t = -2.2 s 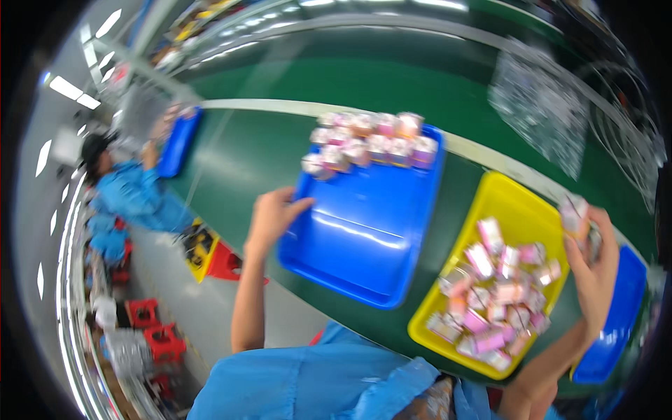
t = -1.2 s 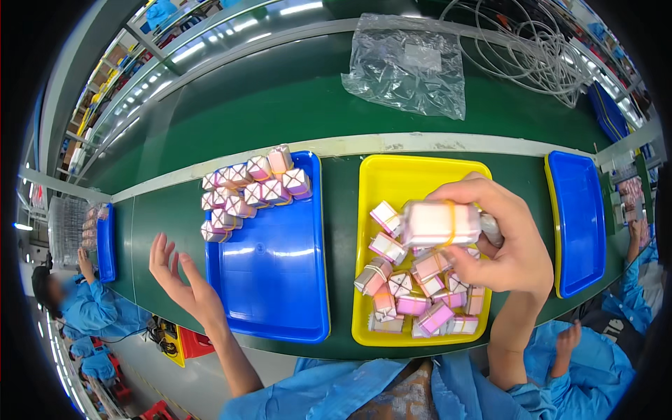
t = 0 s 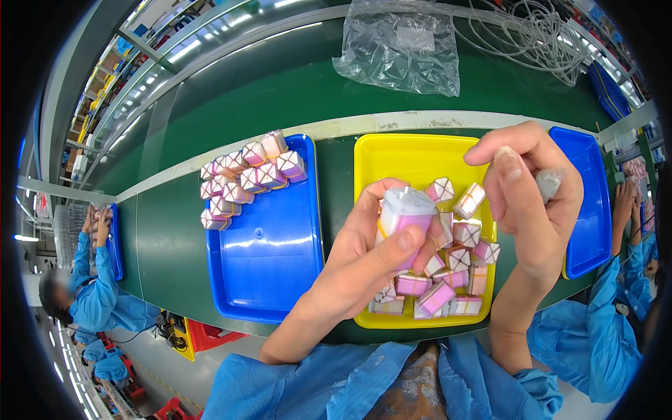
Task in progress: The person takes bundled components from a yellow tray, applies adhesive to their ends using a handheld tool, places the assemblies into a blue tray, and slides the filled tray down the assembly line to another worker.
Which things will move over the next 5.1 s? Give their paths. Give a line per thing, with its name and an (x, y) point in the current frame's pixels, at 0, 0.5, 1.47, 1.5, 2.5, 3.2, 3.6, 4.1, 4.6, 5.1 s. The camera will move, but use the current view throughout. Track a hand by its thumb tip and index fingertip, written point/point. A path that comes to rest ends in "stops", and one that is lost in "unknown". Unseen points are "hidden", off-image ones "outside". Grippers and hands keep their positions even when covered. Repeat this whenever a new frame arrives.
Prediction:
banded pink and white component bundle: (405, 223) (393, 229) (322, 241) (306, 232) (250, 203) stops
banded pink and white component bundle: (440, 190) (440, 190) (445, 147) (453, 148) (377, 212) (367, 211) (369, 221) (369, 229) (353, 244) (371, 246)
grey needle-tipped adhesive applicator: (547, 185) (549, 189) (494, 161) (502, 164) (439, 253) (532, 209) (528, 206) (524, 207) (517, 203) (516, 204)
left hand: (396, 208)/(422, 188) (357, 213)/(425, 196) (328, 268)/(323, 222) (326, 252)/(314, 215) (366, 239)/(361, 177) (329, 186)/(387, 159) (338, 198)/(397, 161) (317, 198)/(397, 173) (341, 239)/(385, 183) (382, 277)/(382, 186)
right hand: (507, 148)/(479, 146) (514, 147)/(486, 149) (447, 176)/(453, 133) (453, 172)/(463, 121) (366, 274)/(429, 207) (482, 187)/(484, 189) (480, 184)/(483, 187) (479, 186)/(481, 189) (474, 180)/(476, 188) (470, 186)/(475, 190)

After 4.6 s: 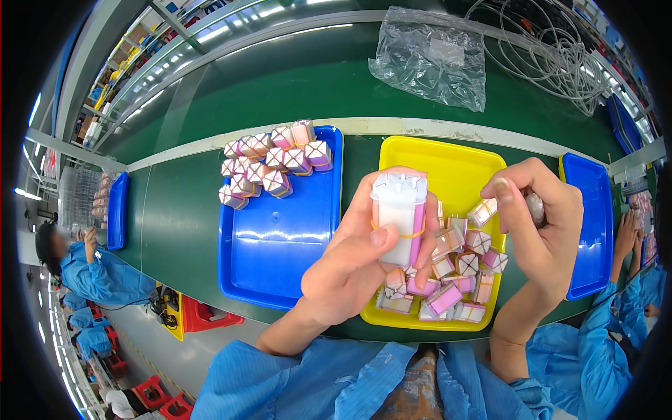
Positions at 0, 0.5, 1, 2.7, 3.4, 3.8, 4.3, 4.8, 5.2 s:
banded pink and white component bundle: (399, 218) (413, 223) (416, 265) (298, 183) stops
banded pink and white component bundle: hidden hidden hidden (423, 205) (415, 209) (420, 215) (418, 227) (417, 270) (319, 195)
banded pink and white component bundle: hidden hidden hidden hidden hidden hidden hidden (450, 172) (483, 186)
grey needle-tipped adhesive applicator: (534, 208) (534, 209) (534, 203) (496, 198) (534, 187) (520, 189) (499, 186) (482, 183) (527, 179)
left hand: (382, 217)/(420, 175) (413, 259)/(415, 178) (407, 286)/(424, 222) (443, 247)/(424, 187) (413, 197)/(441, 184) (396, 196)/(450, 192) (387, 218)/(451, 201) (424, 297)/(436, 241) (322, 215)/(334, 182)
right hand: (499, 183)/(500, 191) (495, 188)/(499, 193) (497, 183)/(499, 194) (469, 238)/(447, 152) (501, 173)/(488, 170) (493, 178)/(483, 176) (423, 210)/(448, 210) (449, 200)/(444, 158) (501, 193)/(480, 131)

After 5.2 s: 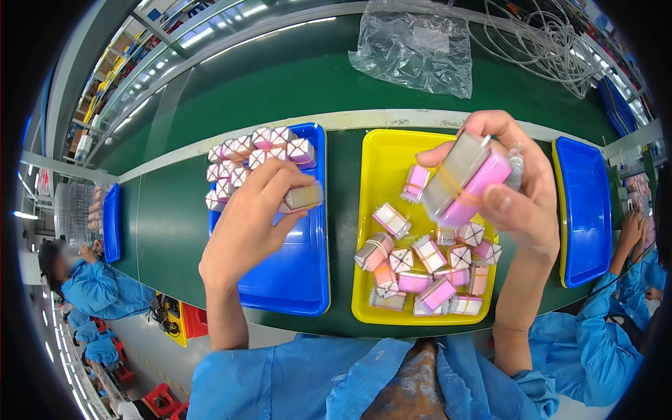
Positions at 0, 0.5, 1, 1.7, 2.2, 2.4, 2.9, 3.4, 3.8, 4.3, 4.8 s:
banded pink and white component bundle: (466, 180) (394, 210) (367, 217) (423, 242) (435, 246) (436, 248) (438, 259) (441, 259) (412, 234) (424, 224) (416, 233)
grey needle-tipped adhesive applicator: (513, 170) (525, 201) (536, 240) (496, 237) (494, 235) (495, 237) (490, 243) (477, 236) (462, 226) (463, 213) (459, 229)
left hand: (306, 216)/(315, 182) (309, 194)/(343, 162) (364, 229)/(402, 159) (378, 181)/(446, 170) (398, 197)/(461, 175) (399, 198)/(462, 179) (410, 208)/(471, 195) (421, 204)/(471, 201) (375, 205)/(426, 150) (410, 255)/(423, 190) (402, 260)/(414, 204)
right hand: (484, 187)/(462, 121) (410, 247)/(421, 227) (469, 245)/(510, 172) (647, 187)/(610, 254) (646, 213)/(598, 273) (642, 213)/(599, 271) (642, 191)/(598, 259) (603, 132)/(582, 207) (428, 248)/(426, 210) (415, 238)/(409, 208) (430, 260)/(401, 202)

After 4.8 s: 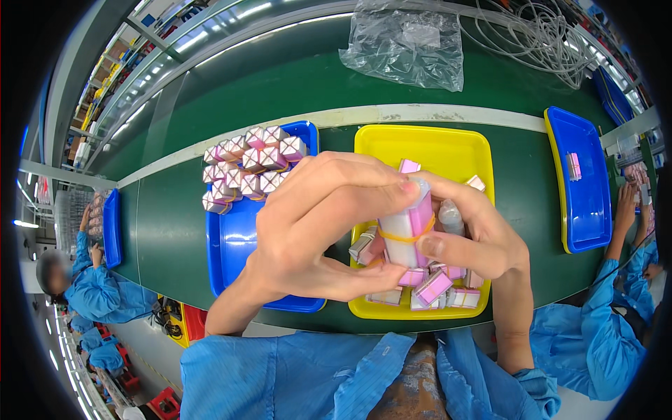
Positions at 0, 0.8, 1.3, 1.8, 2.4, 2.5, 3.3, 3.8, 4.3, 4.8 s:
banded pink and white component bundle: (406, 223) (368, 219) (378, 210) (406, 239) (409, 231) (406, 238) (398, 263) (213, 220) stops
banded pink and white component bundle: (410, 168) (410, 168) (410, 168) (397, 170) (393, 166) (393, 165) (393, 159) (387, 188) (373, 218) (364, 183)
grey needle-tipped adhesive applicator: (450, 217) (419, 167) hidden hidden hidden hidden (434, 167) (457, 170) (433, 187) (429, 211)
left hand: (394, 251)/(401, 193) (368, 221)/(377, 157) (400, 238)/(400, 162) (422, 282)/(420, 203) (435, 290)/(412, 172) (426, 286)/(412, 173) (392, 286)/(376, 238) (224, 234)/(212, 214) (411, 253)/(370, 171) (375, 183)/(381, 160)
right hand: (421, 250)/(391, 192) (409, 172)/(411, 169) (398, 196)/(412, 164) (398, 195)/(409, 163) (394, 194)/(407, 165) unknown

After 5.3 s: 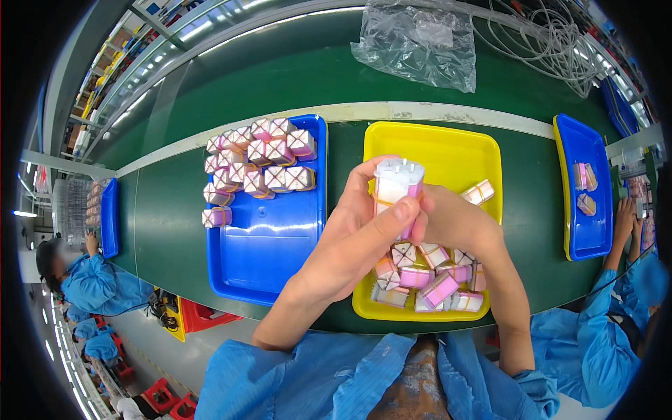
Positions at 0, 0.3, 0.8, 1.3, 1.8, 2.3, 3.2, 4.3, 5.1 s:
banded pink and white component bundle: (397, 195) (398, 202) (405, 237) (398, 265) (235, 201) (225, 203) stops
banded pink and white component bundle: hidden hidden hidden (393, 167) (426, 201) (401, 208) (420, 204) (263, 226) (247, 209)
component bundle with white band: (371, 247) (371, 247) (371, 247) (371, 247) (371, 247) hidden hidden (419, 177) (414, 219)
grey needle-tipped adhesive applicator: hidden hidden hidden (428, 173) (470, 167) (476, 177) (517, 148) hidden (469, 190)
left hand: (399, 192)/(413, 171) (389, 193)/(413, 169) (419, 259)/(402, 186) (402, 298)/(387, 243) (236, 218)/(232, 196) (423, 228)/(392, 170) (410, 181)/(439, 165) (266, 245)/(261, 204) (453, 246)/(424, 182)
right hand: (402, 231)/(415, 216) (399, 225)/(407, 210) (407, 210)/(406, 191) (417, 186)/(417, 160) (462, 200)/(421, 165) (439, 189)/(426, 135) (485, 138)/(464, 135) (425, 213)/(418, 178) (451, 223)/(418, 158)

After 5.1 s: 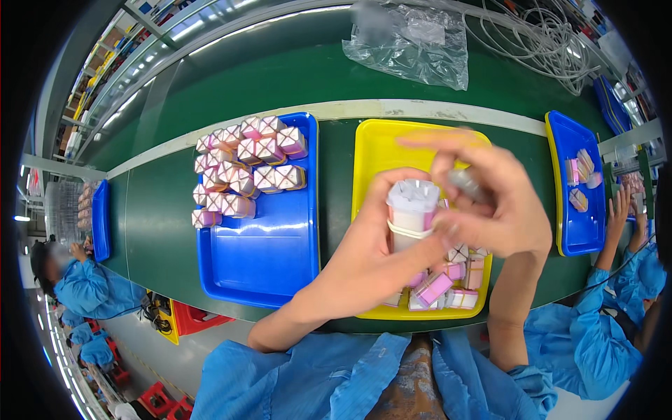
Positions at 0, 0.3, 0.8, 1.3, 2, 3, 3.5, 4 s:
component bundle with white band: (412, 215) (426, 226) (407, 201) (428, 207) (416, 333) (260, 196) stops
banded pink and white component bundle: (475, 192) (475, 192) (475, 192) (475, 192) (463, 187) (401, 211) (400, 218) (408, 206)
grey needle-tipped adhesive applicator: (467, 186) (533, 149) (525, 164) (543, 175) hidden (458, 263) (569, 232) (567, 224)
left hand: (452, 243)/(422, 178) (450, 237)/(460, 196) (426, 207)/(442, 170) (398, 168)/(458, 171) (425, 362)/(445, 321) (376, 243)/(374, 186) (396, 204)/(432, 169) (390, 190)/(423, 151)
right hand: (449, 220)/(415, 154) (510, 143)/(492, 141) (500, 156)/(487, 157) (523, 165)/(514, 169) (476, 202)/(468, 182) (410, 248)/(429, 196) (514, 215)/(512, 194) (527, 191)/(521, 185)

